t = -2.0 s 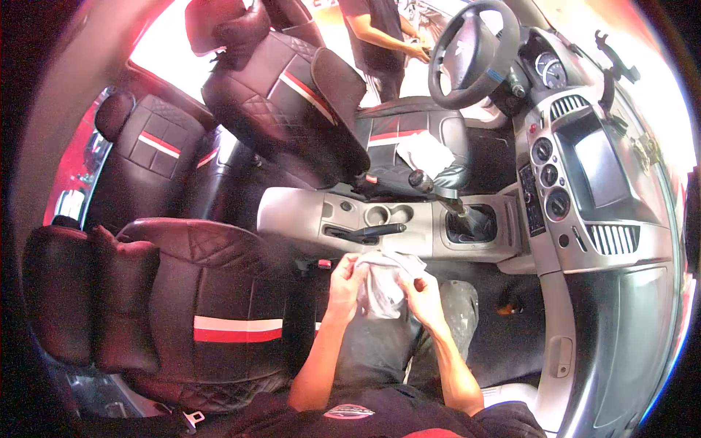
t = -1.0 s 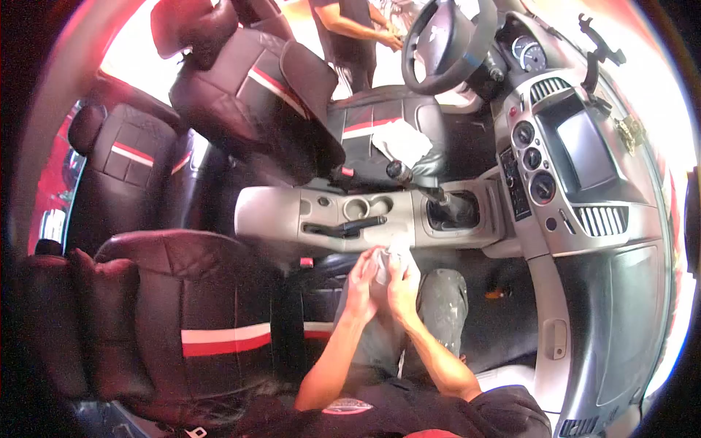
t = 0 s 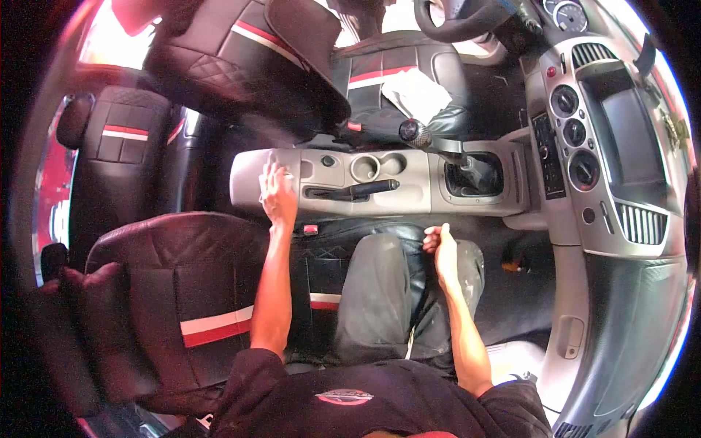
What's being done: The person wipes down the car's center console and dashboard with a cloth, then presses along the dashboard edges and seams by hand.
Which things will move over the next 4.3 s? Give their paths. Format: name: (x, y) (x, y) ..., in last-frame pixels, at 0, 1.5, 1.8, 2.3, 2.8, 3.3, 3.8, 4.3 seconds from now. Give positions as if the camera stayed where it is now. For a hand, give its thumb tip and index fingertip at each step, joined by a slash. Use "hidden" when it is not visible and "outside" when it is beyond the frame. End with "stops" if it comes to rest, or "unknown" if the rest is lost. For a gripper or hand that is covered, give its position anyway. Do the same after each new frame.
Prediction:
white wiping cloth: (278, 188) (335, 168) (326, 170) (334, 168) (305, 162) (303, 212) (347, 213) (412, 207)
left hand: (288, 180)/(283, 167) (333, 170)/(342, 162) (321, 179)/(334, 165) (329, 179)/(343, 169) (307, 168)/(317, 156) (311, 225)/(321, 202) (350, 217)/(357, 207) (414, 213)/(422, 199)
right hand: (445, 223)/(426, 232) (421, 226)/(416, 230) (421, 226)/(416, 230) (420, 228)/(416, 230) (420, 227)/(416, 229) (420, 226)/(416, 229) (419, 228)/(415, 230) (421, 223)/(422, 219)

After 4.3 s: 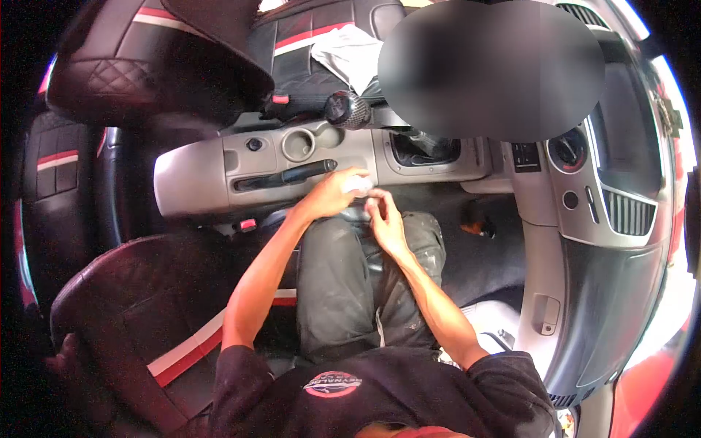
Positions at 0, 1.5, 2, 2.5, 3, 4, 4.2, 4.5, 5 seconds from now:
white wiping cloth: (356, 185) (331, 124) (360, 159) (372, 126) (365, 132) (351, 156) (334, 146) (356, 165) (360, 163)
left hand: (358, 192)/(366, 174) (247, 240)/(240, 233) stops
right hand: (369, 201)/(369, 195) (320, 127)/(338, 121) (369, 176)/(362, 145) (370, 137)/(378, 121) (364, 148)/(368, 132) (351, 169)/(340, 142) (334, 170)/(328, 143) (364, 182)/(346, 152) (373, 187)/(358, 156)

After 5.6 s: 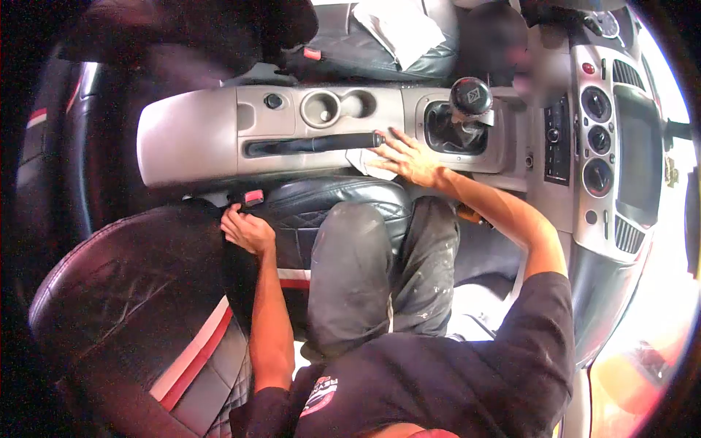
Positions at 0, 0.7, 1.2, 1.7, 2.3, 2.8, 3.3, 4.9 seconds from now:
white wiping cloth: (372, 162) (347, 162) (318, 162) (478, 166) (488, 158) (494, 121) (496, 121) hidden
left hand: (245, 216)/(239, 206) (244, 214)/(237, 204) (245, 215)/(238, 206) (245, 215)/(238, 206) (244, 216)/(238, 206) (380, 220)/(380, 217) (634, 399)/(626, 397) unknown
right hand: (394, 167)/(366, 163) (371, 175)/(343, 163) (340, 174)/(312, 173) (484, 193)/(477, 167) (483, 161)/(498, 151) (488, 122)/(496, 120) (489, 119)/(498, 120) unknown

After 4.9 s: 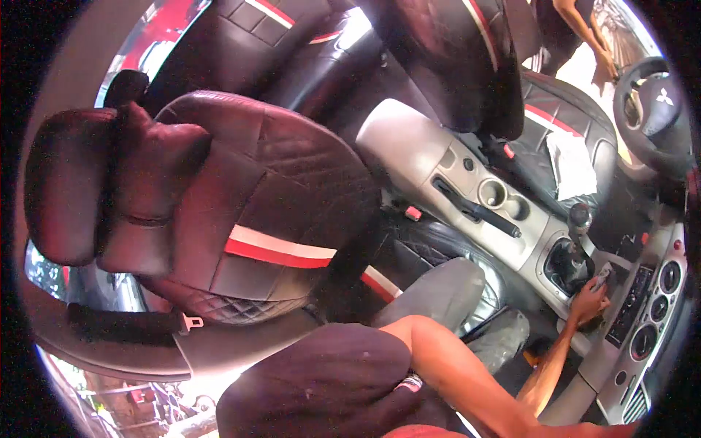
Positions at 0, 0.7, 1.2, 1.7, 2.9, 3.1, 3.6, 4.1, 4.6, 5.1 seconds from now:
white wiping cloth: hidden hidden (600, 280) (603, 288) (609, 276) (589, 300) (599, 289) (603, 283) (594, 297) (591, 300)

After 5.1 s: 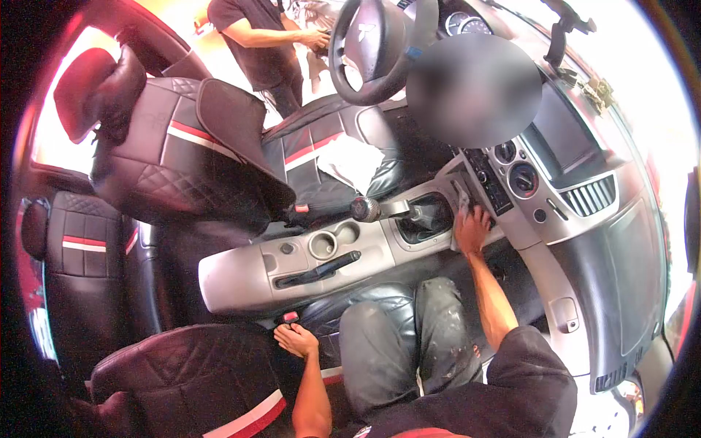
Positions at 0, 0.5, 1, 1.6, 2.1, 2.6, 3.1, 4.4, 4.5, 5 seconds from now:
white wiping cloth: (463, 208) (462, 202) (455, 191) (431, 178) (439, 179) (457, 188) (466, 224) (460, 180) (460, 184) (461, 186)
right hand: (458, 209)/(467, 208) (456, 206)/(463, 201) (449, 196)/(459, 192) (424, 181)/(430, 179) (438, 186)/(442, 177) (451, 198)/(457, 190) (462, 234)/(471, 223) (455, 183)/(464, 175) (457, 185)/(465, 178) (459, 192)/(467, 180)

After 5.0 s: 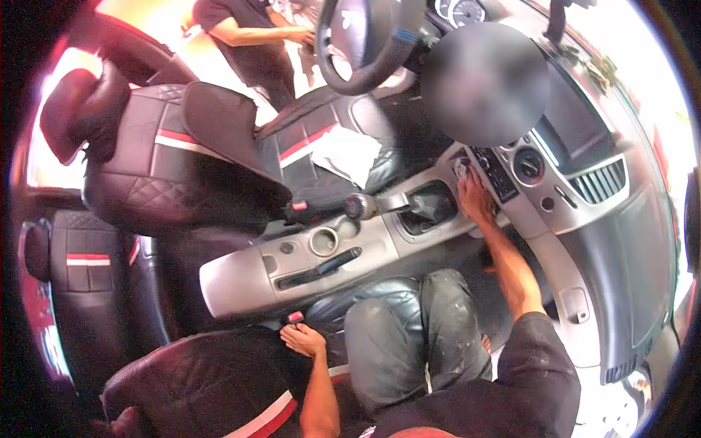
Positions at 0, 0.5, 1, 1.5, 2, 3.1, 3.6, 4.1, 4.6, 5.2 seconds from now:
white wiping cloth: (463, 172) (467, 176) (480, 206) (480, 209) (471, 181) (462, 179) (460, 173) (477, 213) (489, 255) (643, 220)
right hand: (461, 179)/(469, 166) (466, 179)/(477, 172) (475, 203)/(480, 202) (475, 206)/(478, 211) (466, 186)/(472, 183) (460, 185)/(462, 176) (457, 180)/(463, 172) (470, 212)/(477, 206) (486, 251)/(492, 248) (630, 195)/(642, 182)

